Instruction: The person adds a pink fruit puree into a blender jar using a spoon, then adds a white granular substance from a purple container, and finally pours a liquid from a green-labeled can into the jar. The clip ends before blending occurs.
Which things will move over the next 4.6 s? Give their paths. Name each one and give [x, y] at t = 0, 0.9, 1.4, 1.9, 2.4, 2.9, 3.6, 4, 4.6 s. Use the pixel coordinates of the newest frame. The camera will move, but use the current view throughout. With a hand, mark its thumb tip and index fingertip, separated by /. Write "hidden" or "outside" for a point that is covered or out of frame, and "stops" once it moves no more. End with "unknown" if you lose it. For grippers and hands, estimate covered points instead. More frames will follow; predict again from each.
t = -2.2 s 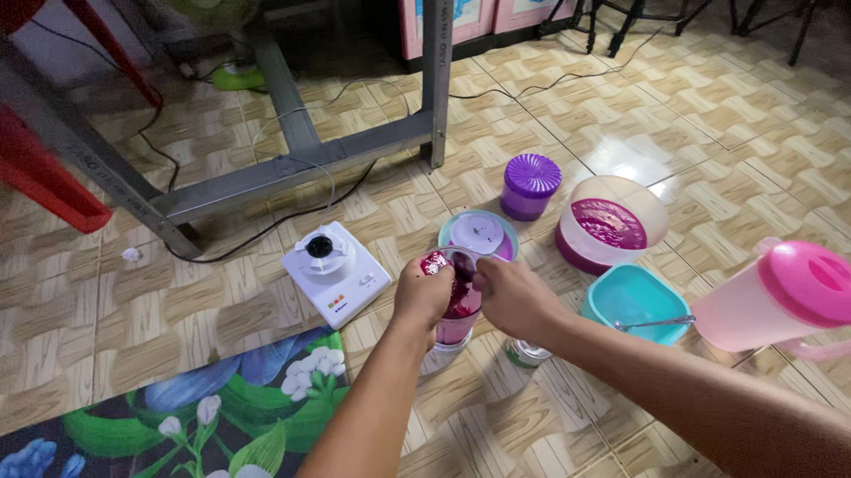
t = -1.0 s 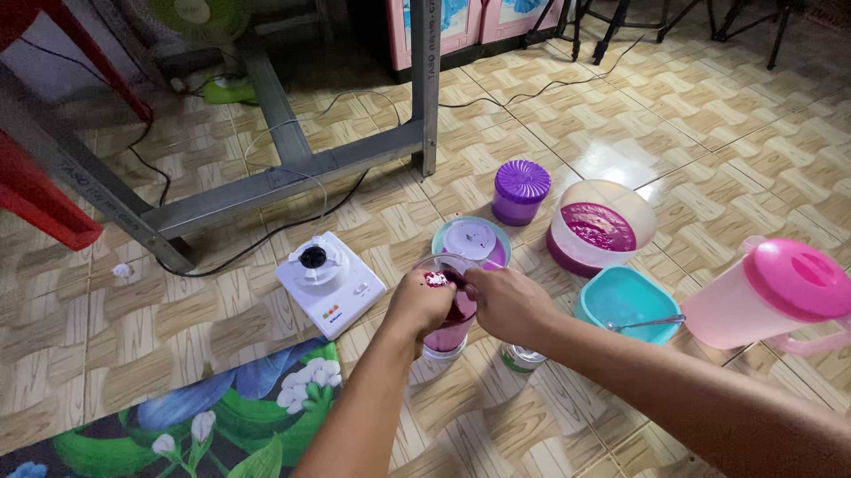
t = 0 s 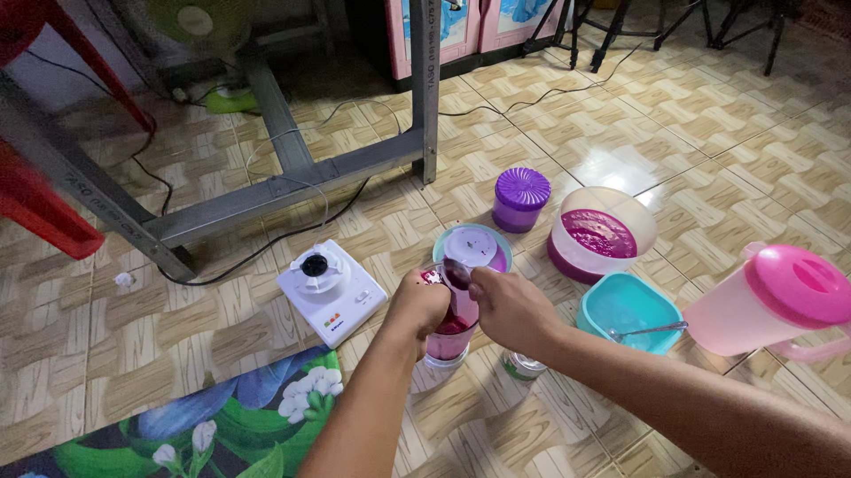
piece of red dragon fruit: [429, 278] [424, 272] [426, 278] [424, 277] [425, 279] [418, 270] [414, 271] [418, 271] [409, 268]
left hand: [447, 296]/[449, 279] [441, 290]/[447, 275] [444, 288]/[443, 278] [440, 280]/[438, 268] [443, 275]/[442, 273] [441, 262]/[434, 261] [427, 259]/[428, 258] [431, 259]/[433, 258] [424, 258]/[420, 254]
right hand: [475, 290]/[476, 290] [471, 298]/[468, 290] [476, 311]/[471, 302] [468, 278]/[472, 272] [468, 296]/[470, 290] [468, 279]/[475, 275] [460, 293]/[467, 285] stops

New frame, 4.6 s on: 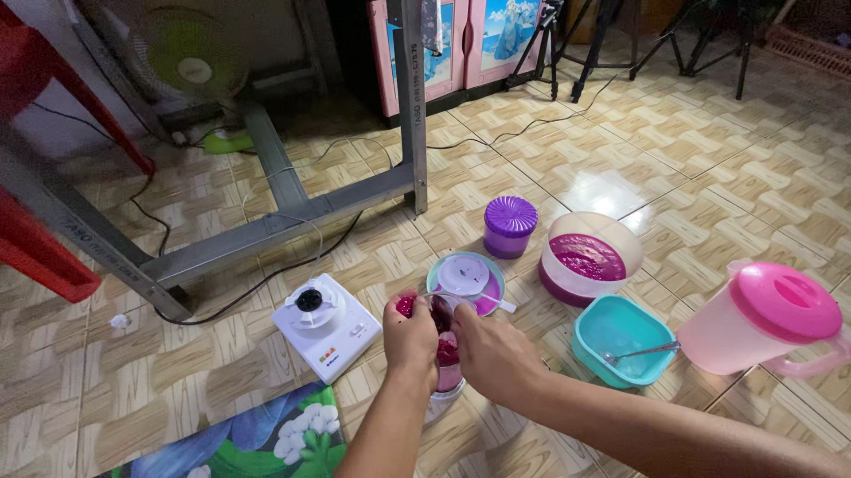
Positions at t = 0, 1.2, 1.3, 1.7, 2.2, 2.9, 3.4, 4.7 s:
piece of red dragon fruit: [406, 305] [409, 307] [410, 305] [416, 309] [419, 311] [420, 312] [424, 314] [429, 318]
left hand: [419, 295]/[416, 291] [422, 300]/[416, 295] [424, 300]/[420, 295] [430, 303]/[425, 296] [432, 306]/[432, 299] [435, 314]/[441, 304] [437, 310]/[437, 302] [443, 336]/[440, 315]

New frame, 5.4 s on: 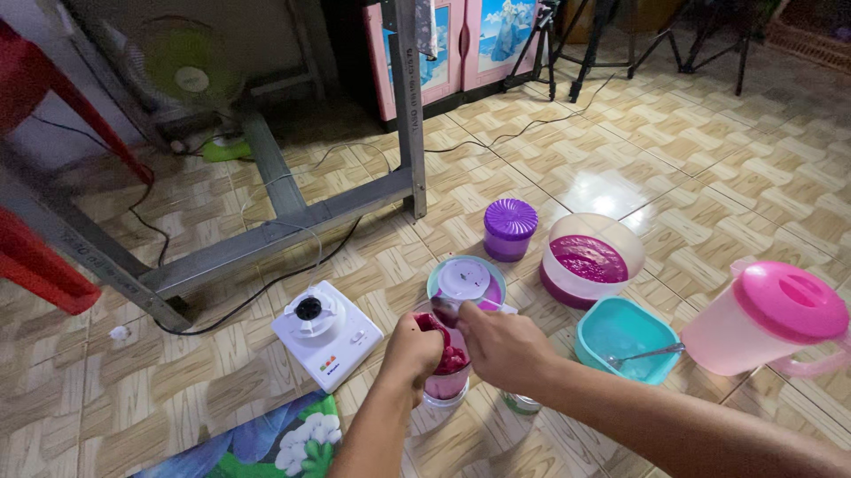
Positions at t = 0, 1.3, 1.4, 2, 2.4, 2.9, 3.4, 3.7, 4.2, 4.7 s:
right hand: [463, 329]/[470, 320] [467, 332]/[475, 325] [465, 334]/[474, 327] [469, 333]/[476, 325] [469, 347]/[471, 335] [458, 340]/[467, 330] [461, 344]/[471, 337] [455, 340]/[465, 333] [463, 340]/[474, 333] [469, 350]/[473, 339]

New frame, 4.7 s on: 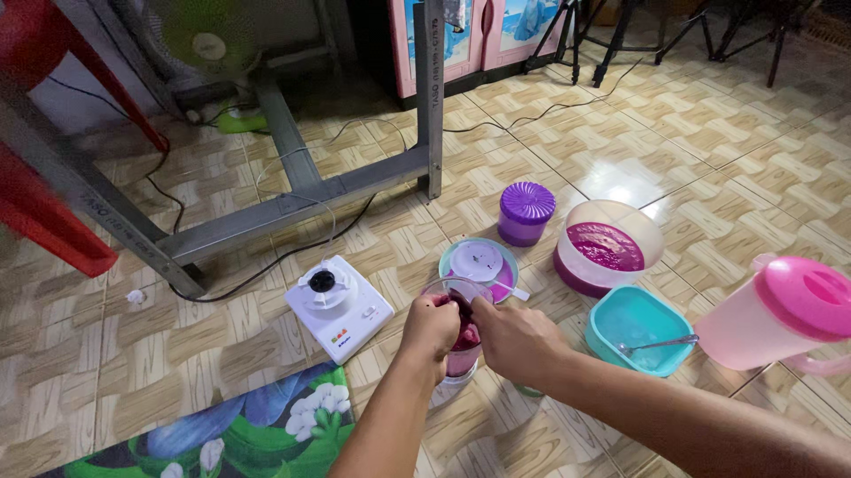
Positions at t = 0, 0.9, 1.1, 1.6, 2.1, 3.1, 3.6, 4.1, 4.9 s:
left hand: [455, 306]/[468, 306] [456, 313]/[468, 307] [456, 313]/[467, 306] [455, 322]/[466, 310] [453, 313]/[462, 305] [457, 307]/[460, 300] [453, 299]/[461, 296] [450, 302]/[459, 293] [447, 297]/[455, 294]
right hand: [483, 327]/[488, 317] [481, 326]/[486, 317] [476, 316]/[484, 308] [483, 336]/[482, 324] [478, 318]/[486, 310] [478, 306]/[487, 303] [480, 326]/[481, 316] [474, 319]/[480, 313] [480, 323]/[485, 316]

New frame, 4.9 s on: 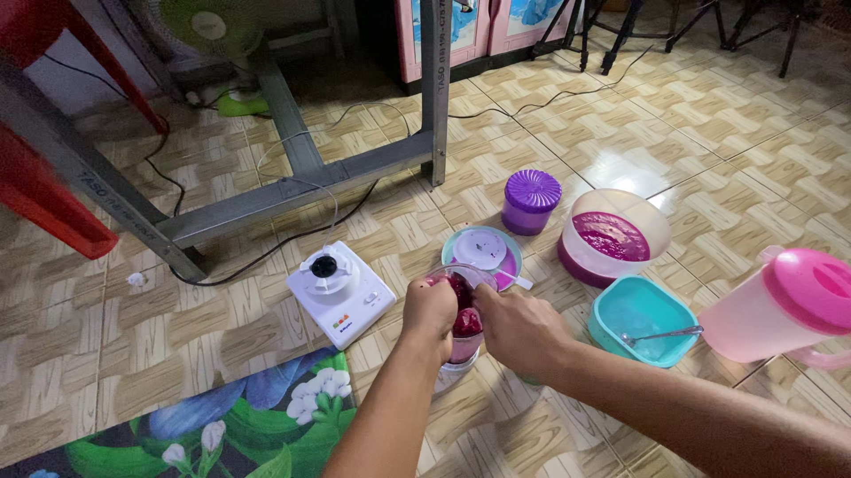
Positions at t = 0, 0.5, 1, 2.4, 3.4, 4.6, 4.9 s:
left hand: [448, 283]/[456, 280] [449, 289]/[452, 276] [468, 280]/[473, 283] [444, 282]/[450, 279] [451, 286]/[460, 277] [459, 296]/[468, 288] [449, 295]/[457, 286]
right hand: [481, 309]/[487, 302] [475, 292]/[486, 290] [486, 310]/[489, 301] [480, 316]/[485, 310] [476, 294]/[487, 290] [480, 312]/[484, 308] [475, 300]/[485, 298]

